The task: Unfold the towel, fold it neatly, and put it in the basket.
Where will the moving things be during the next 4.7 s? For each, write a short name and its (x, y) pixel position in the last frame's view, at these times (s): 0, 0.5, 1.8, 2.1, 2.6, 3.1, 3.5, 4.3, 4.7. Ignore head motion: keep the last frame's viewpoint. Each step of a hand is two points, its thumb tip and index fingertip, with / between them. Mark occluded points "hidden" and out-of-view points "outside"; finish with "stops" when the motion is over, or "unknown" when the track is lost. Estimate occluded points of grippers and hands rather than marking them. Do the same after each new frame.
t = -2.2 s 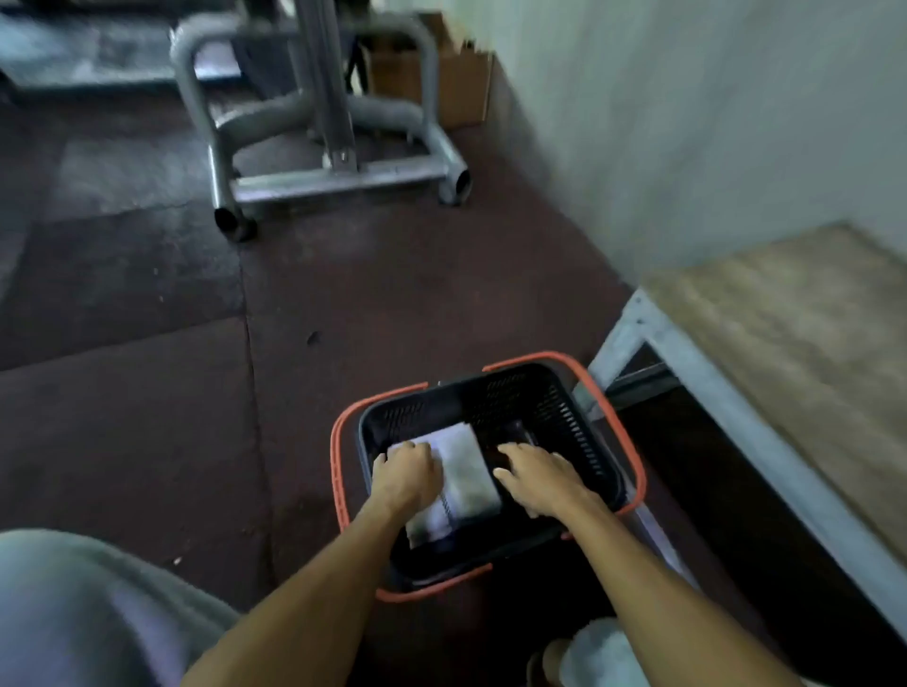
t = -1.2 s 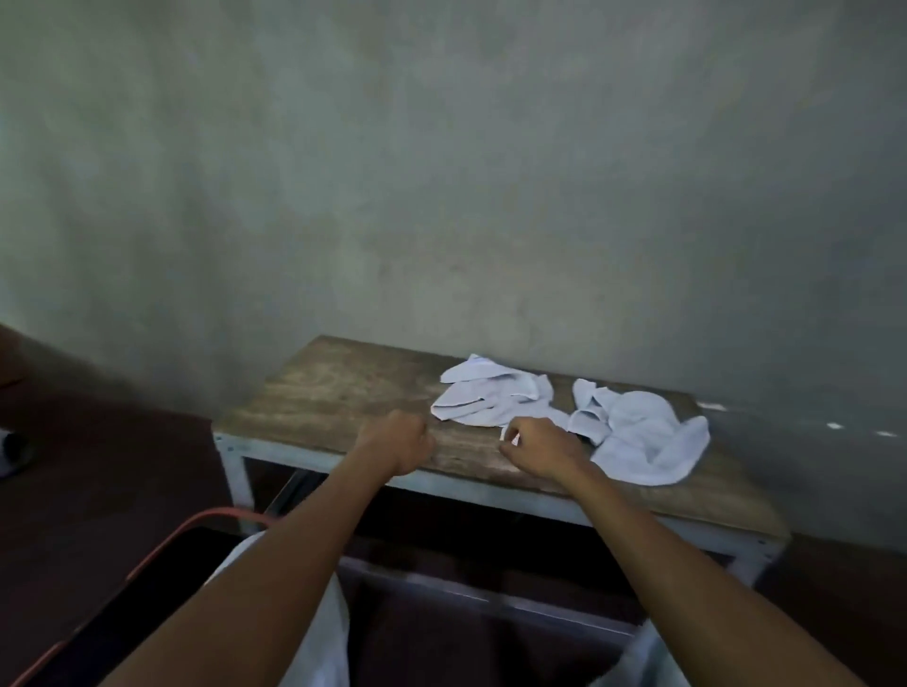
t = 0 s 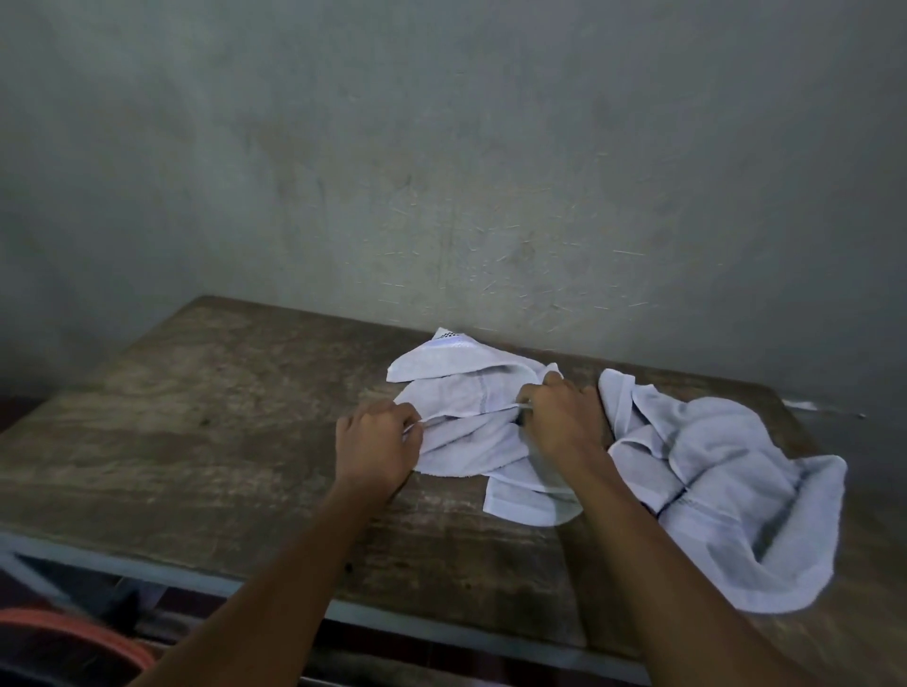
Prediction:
white towel with checkered stripe: (475, 419) (500, 442) (524, 387) (537, 396) (472, 283) (520, 226) (459, 209) (482, 217) (461, 318)
left hand: (415, 421)/(411, 425) (473, 412)/(467, 431) (374, 211)/(389, 212) (140, 18)/(182, 38) unknown
right hand: (531, 403)/(521, 392) (530, 380)/(517, 375) (655, 231)/(707, 195) (881, 2)/outside unknown

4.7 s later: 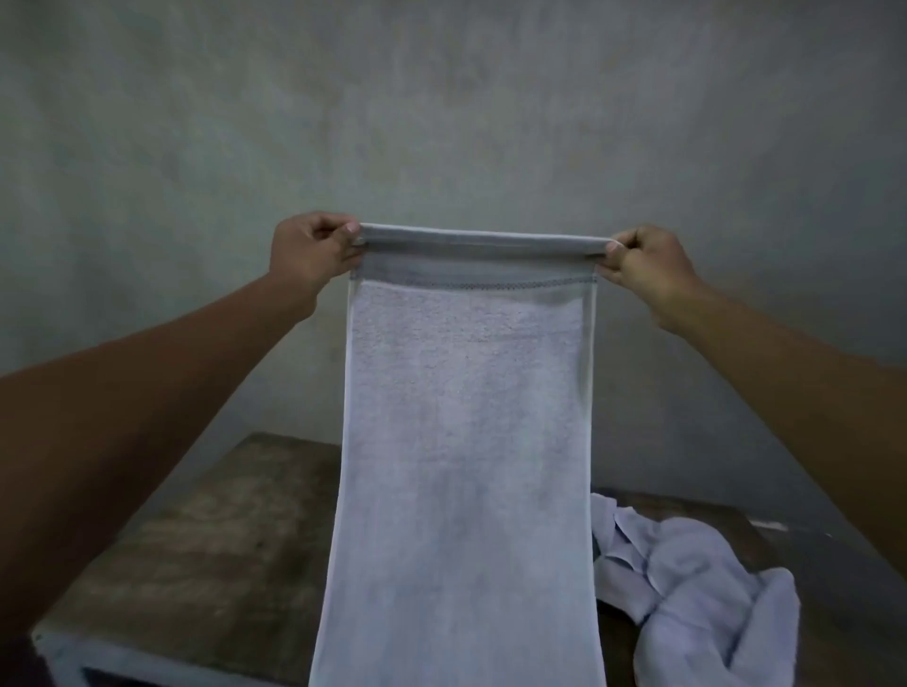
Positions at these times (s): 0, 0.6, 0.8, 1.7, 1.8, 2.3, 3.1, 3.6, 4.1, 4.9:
white towel with checkered stripe: (468, 460) (458, 575) (454, 582) (454, 580) (453, 581) (452, 570) (459, 533) (511, 484) (503, 527) (453, 625)
left hand: (353, 225)/(356, 229) (344, 548)/(357, 543) (328, 636)/(339, 636) (328, 656)/(336, 640) (327, 662)/(336, 642) (337, 615)/(335, 606) (322, 457)/(323, 459) (299, 279)/(308, 279) (307, 376)/(309, 389) (340, 515)/(340, 510)
right hand: (606, 247)/(605, 251) (580, 548)/(575, 547) (574, 627)/(567, 627) (578, 659)/(572, 652) (583, 669)/(570, 653) (566, 618)/(567, 613) (606, 475)/(600, 476) (697, 293)/(700, 300) (706, 388)/(706, 404) (572, 536)/(567, 536)

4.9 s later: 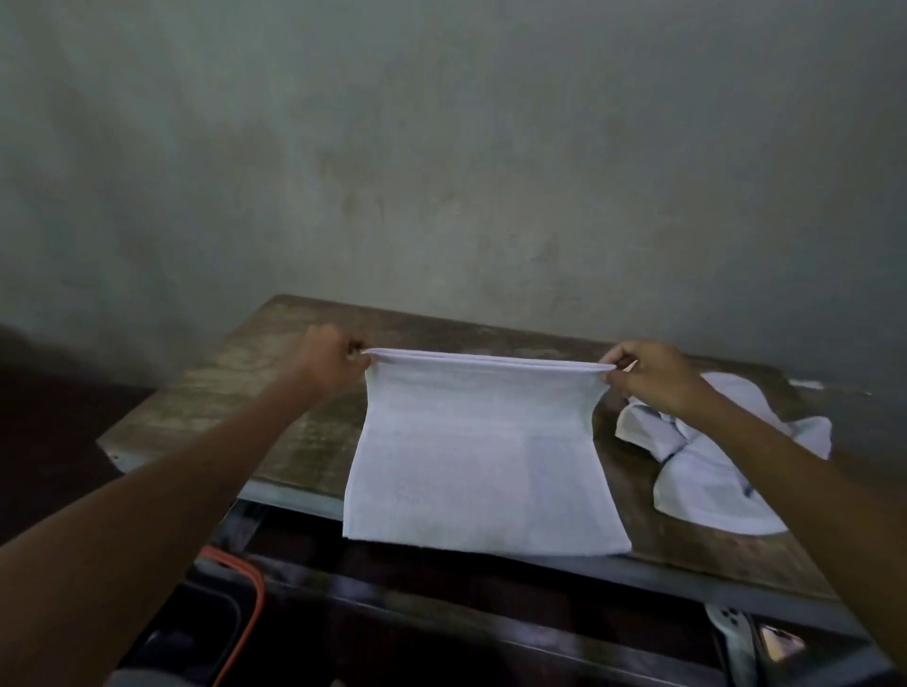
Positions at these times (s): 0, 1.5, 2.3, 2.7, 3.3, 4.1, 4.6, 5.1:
white towel with checkered stripe: (485, 453) (475, 423) (477, 430) (481, 426) (526, 360) (492, 391) (493, 465) (475, 448)
left hand: (370, 357)/(370, 354) (367, 440)/(365, 433) (371, 471)/(376, 453) (370, 442)/(375, 435) (384, 321)/(394, 306) (355, 343)/(360, 330) (376, 392)/(370, 408) (366, 387)/(374, 376)
right hand: (608, 380)/(603, 379) (588, 456)/(583, 451) (600, 473)/(589, 458) (600, 451)/(593, 443) (674, 297)/(667, 307) (648, 344)/(638, 348) (611, 403)/(610, 421) (572, 405)/(572, 396)

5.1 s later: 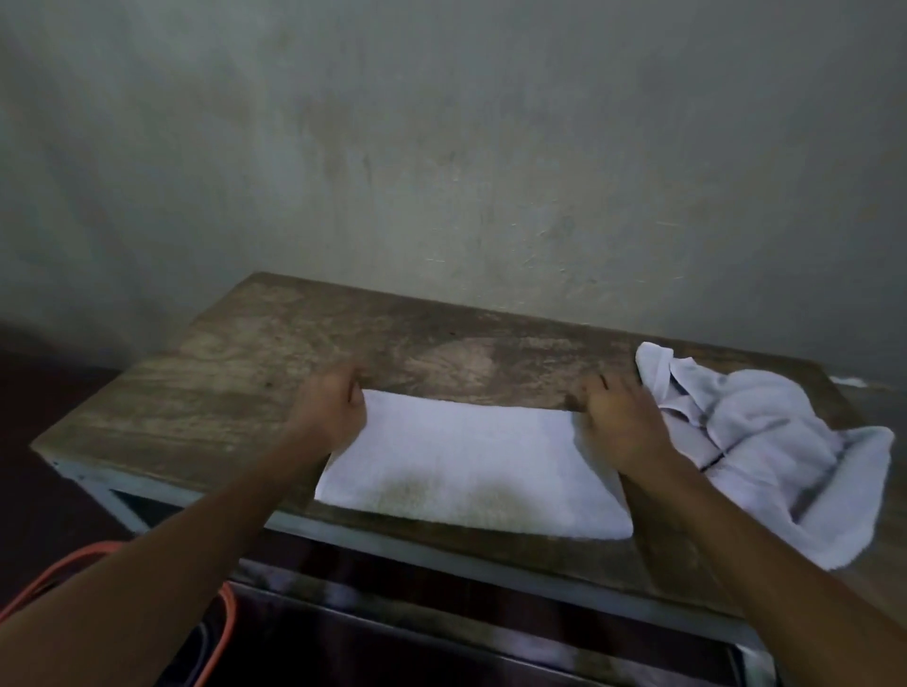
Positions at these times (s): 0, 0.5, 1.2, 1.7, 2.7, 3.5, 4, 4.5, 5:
white towel with checkered stripe: (475, 463) (477, 465) (477, 465) (471, 461) (422, 436) (387, 449) (409, 461) (414, 460) (408, 452)
left hand: (349, 384)/(359, 370) (438, 427)/(417, 382) (630, 581)/(625, 520) (610, 514)/(615, 502) (371, 449)/(356, 450) (287, 442)/(289, 448) (326, 427)/(316, 428) (317, 420)/(312, 428) (301, 481)/(344, 508)
right hand: (588, 408)/(588, 396) (531, 436)/(549, 401) (570, 438)/(582, 429) (580, 417)/(586, 413) (416, 360)/(411, 358) (363, 377)/(386, 390) (417, 398)/(420, 391) (416, 379)/(410, 375) (351, 454)/(365, 405)

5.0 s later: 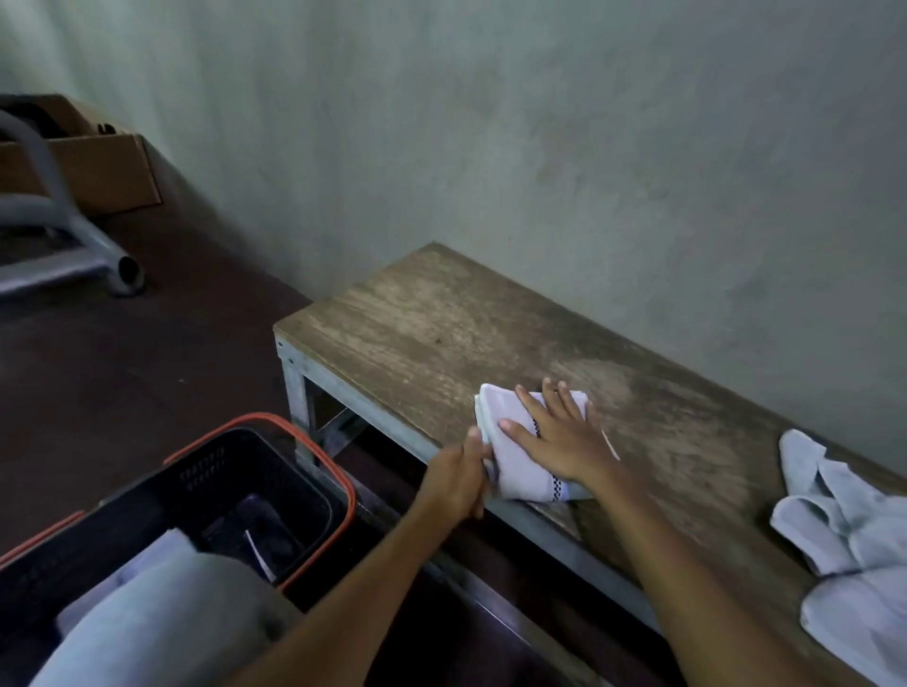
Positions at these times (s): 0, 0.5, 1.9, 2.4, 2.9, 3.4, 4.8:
left hand: (472, 427)/(494, 462) (524, 498)/(514, 498) (533, 512)/(535, 489) (460, 467)/(474, 477) (599, 431)/(599, 402) (601, 412)/(604, 394) (595, 402)/(597, 385)
right hand: (504, 421)/(518, 386) (505, 413)/(523, 380) (498, 428)/(497, 391) (543, 390)/(541, 371) (627, 477)/(619, 458) (595, 478)/(590, 457) (620, 481)/(591, 472)

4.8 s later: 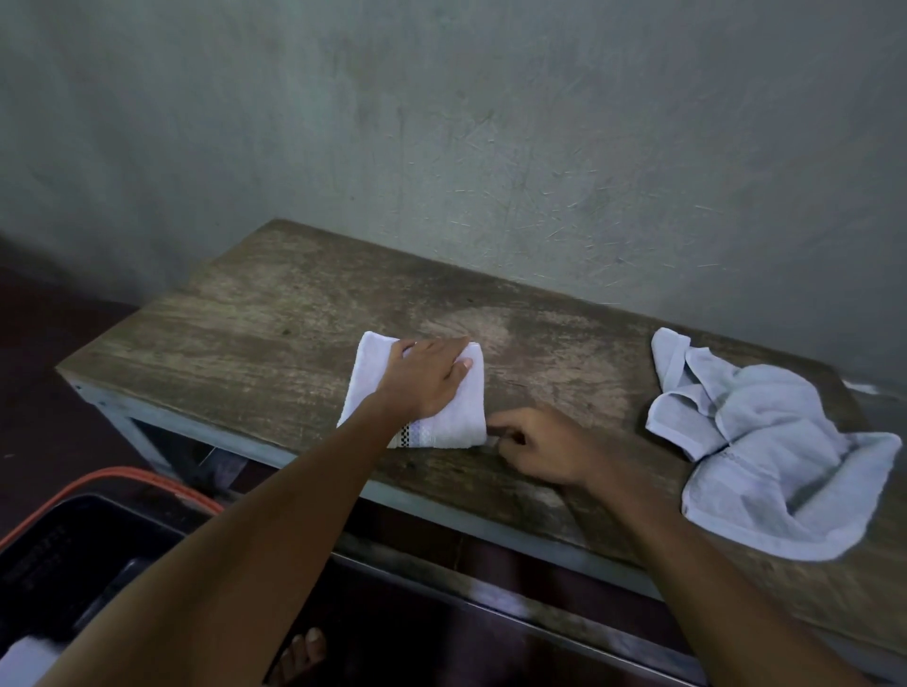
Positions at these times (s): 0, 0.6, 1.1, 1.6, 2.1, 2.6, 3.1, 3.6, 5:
white towel with checkered stripe: (415, 392) (415, 392) (415, 392) (415, 392) (415, 392) (415, 392) (416, 390) (423, 388) outside
left hand: (464, 357)/(467, 337) (464, 350)/(461, 339) (466, 346)/(465, 342) (464, 343)/(463, 338) (411, 340)/(413, 334) (391, 368)/(370, 335) (371, 367)/(354, 384) (376, 358)/(369, 366) outside
right hand: (495, 435)/(468, 433) (486, 428)/(469, 428) (482, 444)/(459, 431) (491, 442)/(479, 444) (496, 379)/(510, 398) (433, 376)/(465, 336) (463, 362)/(466, 361) (452, 361)/(455, 367) outside

